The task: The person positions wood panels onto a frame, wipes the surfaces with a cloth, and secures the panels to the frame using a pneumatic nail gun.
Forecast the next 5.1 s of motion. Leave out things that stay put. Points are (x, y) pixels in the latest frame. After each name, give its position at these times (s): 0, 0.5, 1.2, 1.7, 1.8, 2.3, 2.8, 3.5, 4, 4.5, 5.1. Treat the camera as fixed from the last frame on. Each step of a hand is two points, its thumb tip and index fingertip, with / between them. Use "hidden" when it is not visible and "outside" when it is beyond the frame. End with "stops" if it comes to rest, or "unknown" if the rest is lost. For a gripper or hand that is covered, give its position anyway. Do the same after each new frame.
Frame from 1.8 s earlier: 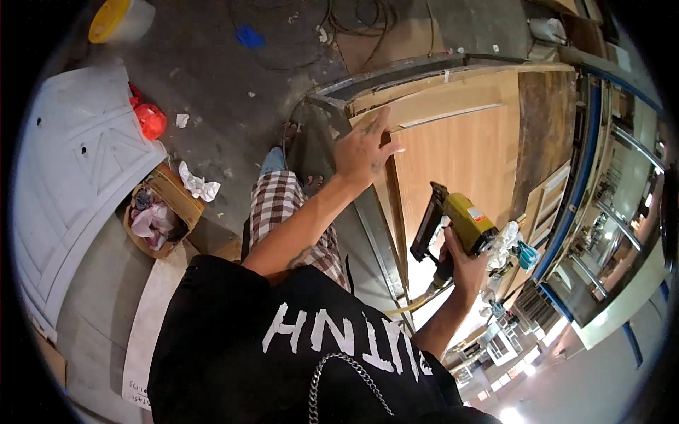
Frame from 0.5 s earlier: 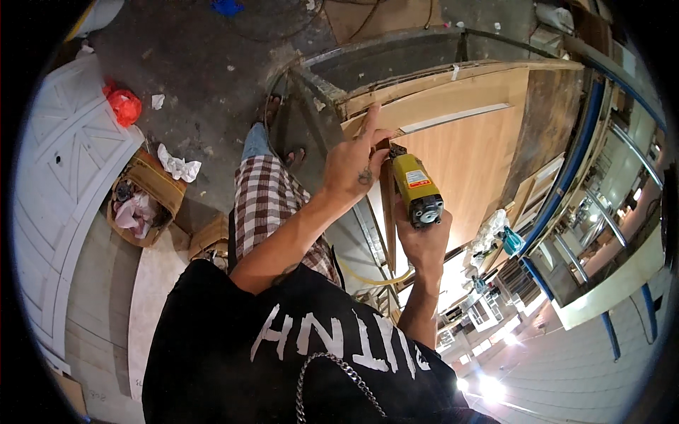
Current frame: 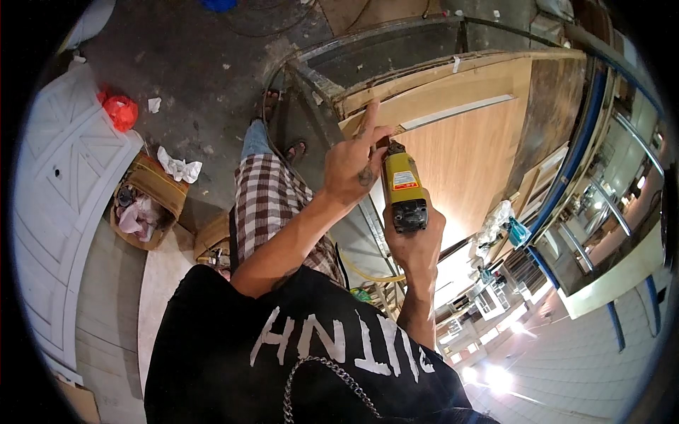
yellow pneumatic nail gun with air hose: (403, 189) (420, 237) (340, 288) (335, 286) (342, 289) (399, 299) (482, 225) (475, 221) (473, 218) (440, 288) (439, 311)
left hand: (381, 149)/(372, 100) (384, 151)/(362, 103) (382, 240)/(387, 234) (417, 226)/(427, 226) (445, 206)/(455, 205) (457, 186)/(482, 184) (450, 199)/(477, 194) (454, 204)/(479, 202) (452, 202)/(475, 195) (458, 178)/(457, 169) (402, 288)/(390, 289)
right hand: (387, 216)/(405, 191) (404, 248)/(414, 240) (340, 292)/(341, 290) (335, 288)/(336, 287) (342, 293)/(343, 290) (401, 303)/(401, 302) (484, 224)/(480, 224) (478, 218)/(473, 221) (476, 217)/(473, 218) (444, 292)/(440, 286) (437, 314)/(439, 315)

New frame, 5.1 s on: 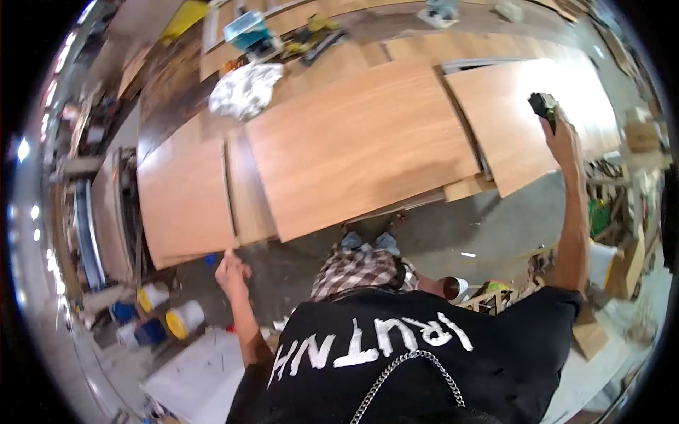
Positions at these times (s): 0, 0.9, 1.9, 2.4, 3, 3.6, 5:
yellow pneumatic nail gun with air hose: (544, 108) (517, 128) stops
wood panel with three-opening frame: (186, 201) (186, 201) (186, 201) (186, 201) (186, 201) (202, 212) (165, 221)
plain wood veneer panel: (361, 143) (369, 136) (359, 141) (329, 144) stops
left hand: (230, 251)/(238, 261) (303, 229)/(293, 224) (295, 230)/(283, 226) (188, 260)/(183, 264) (163, 250)/(161, 249) (177, 268)/(174, 264) (116, 235)/(116, 219)
right hand: (545, 117)/(556, 110) (494, 171)/(494, 164) (487, 169)/(487, 160) (384, 233)/(381, 220) (260, 235)/(279, 220) (287, 229)/(299, 220) (235, 186)/(235, 170)

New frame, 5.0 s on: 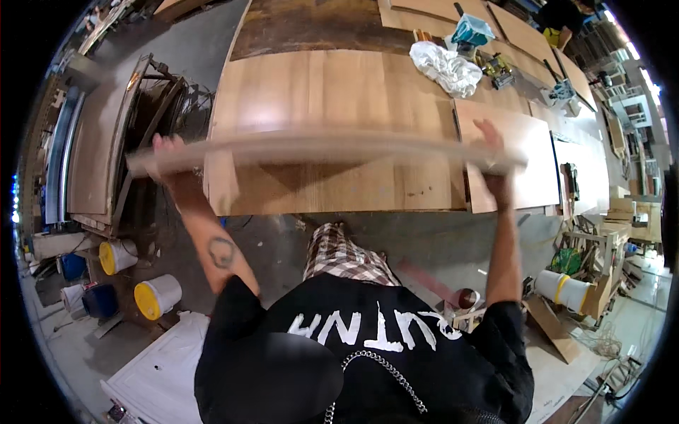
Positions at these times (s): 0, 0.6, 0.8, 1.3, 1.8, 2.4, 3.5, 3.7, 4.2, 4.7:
wood panel with three-opening frame: (327, 151) (301, 146) (304, 145) (316, 134) stops
plain wood veneer panel: (511, 157) (511, 157) (511, 157) (511, 157) (516, 158) (506, 157) (499, 155) (496, 154) (491, 151) (505, 157)
left hand: (143, 156)/(151, 128) (190, 104)/(189, 114) (192, 107)/(184, 122) (347, 171)/(344, 176) (449, 211)/(436, 204) (438, 207)/(430, 203) (434, 205)/(428, 201) (431, 206)/(426, 201) (431, 211)/(425, 206) (541, 171)/(537, 161)
right hand: (488, 152)/(483, 139) (400, 106)/(407, 110) (396, 110)/(408, 112) (536, 218)/(528, 222) (546, 202)/(545, 198) (544, 194)/(542, 190) (542, 193)/(541, 191) (541, 193)/(541, 192) (540, 195)/(541, 193) (541, 201)/(542, 198)

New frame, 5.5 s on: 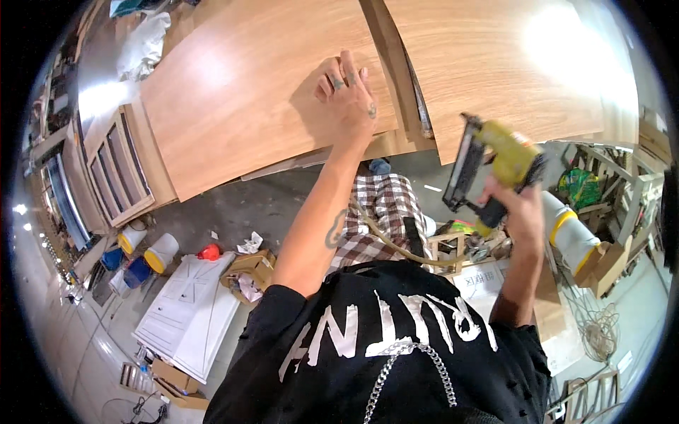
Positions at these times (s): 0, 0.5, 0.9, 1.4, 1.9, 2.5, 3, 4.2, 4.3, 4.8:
yellow pneumatic nail gun with air hose: (496, 170) (442, 162) (441, 164) (443, 160) (534, 204) (177, 120) (134, 95) (128, 78) (126, 77) (156, 94)
left hand: (366, 72)/(346, 53) (371, 72)/(354, 53) (371, 73)/(355, 53) (369, 73)/(353, 54) (169, 129)/(176, 137) (165, 77)/(167, 64) (168, 77)/(165, 64) (172, 75)/(171, 68) (177, 75)/(175, 67) (159, 39)/(138, 39)
right hand: (493, 175)/(494, 165) (430, 170)/(436, 167) (427, 170)/(433, 166) (437, 173)/(442, 169) (521, 239)/(522, 250) (175, 147)/(195, 126) (136, 114)/(151, 85) (133, 80)/(139, 67) (133, 79)/(137, 69) (156, 100)/(171, 83)

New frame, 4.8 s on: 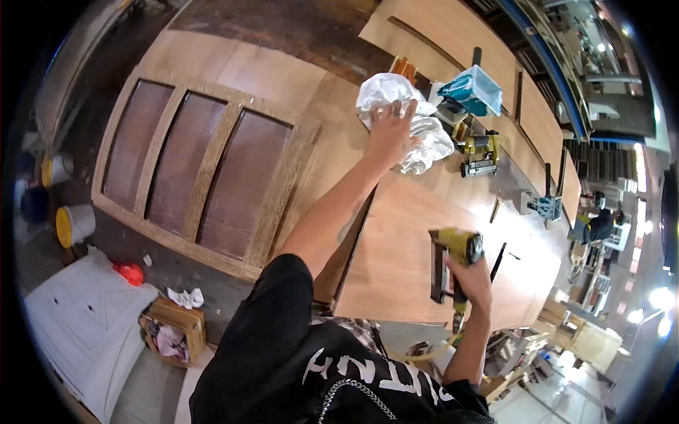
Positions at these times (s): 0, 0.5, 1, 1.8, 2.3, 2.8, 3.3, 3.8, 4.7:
yellow pneumatic nail gun with air hose: (454, 260) (465, 316) (496, 323) (477, 359) (478, 345) (473, 356) (465, 352) (458, 356) (362, 316)
crumpled white cloth: (405, 122) (380, 134) (389, 133) (373, 130) stops
left hand: (409, 136)/(404, 104) (379, 146)/(384, 126) (416, 189)/(417, 156) (444, 387)/(472, 367) (368, 304)/(352, 290) (419, 378)/(421, 358) (378, 339)/(363, 325) (352, 288)/(340, 282) (356, 295)/(346, 291)
right hand: (445, 257)/(450, 252) (465, 316)/(467, 312) (506, 338)/(506, 322) (485, 370)/(486, 363) (485, 356)/(475, 357) (493, 362)/(478, 357) (490, 358)/(473, 353) (485, 365)/(466, 365) (357, 325)/(365, 311)

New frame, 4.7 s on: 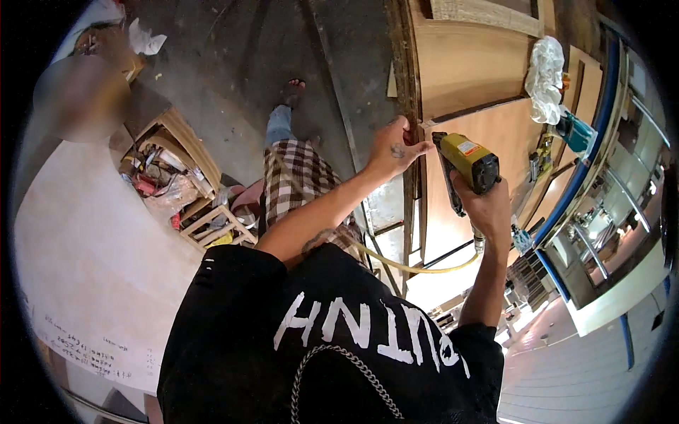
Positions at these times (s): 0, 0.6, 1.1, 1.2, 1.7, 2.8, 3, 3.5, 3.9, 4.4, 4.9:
yellow pneumatic nail gun with air hose: (465, 170) (458, 168) (451, 167) (446, 167) (472, 285) (448, 291) (463, 273) (480, 267) (496, 240) stops
left hand: (437, 148)/(410, 137) (435, 149)/(415, 139) (435, 149)/(412, 142) (433, 150)/(413, 140) (395, 145)/(391, 130) (491, 220)/(496, 214) (491, 214)/(498, 212) (487, 221)/(493, 217) (478, 218)/(490, 215) stops
right hand: (456, 175)/(463, 168) (448, 182)/(457, 168) (443, 186)/(453, 167) (444, 188)/(455, 168) (468, 284)/(470, 280) (449, 290)/(445, 289) (465, 276)/(460, 274) (485, 267)/(480, 264) (502, 236)/(497, 236) stops

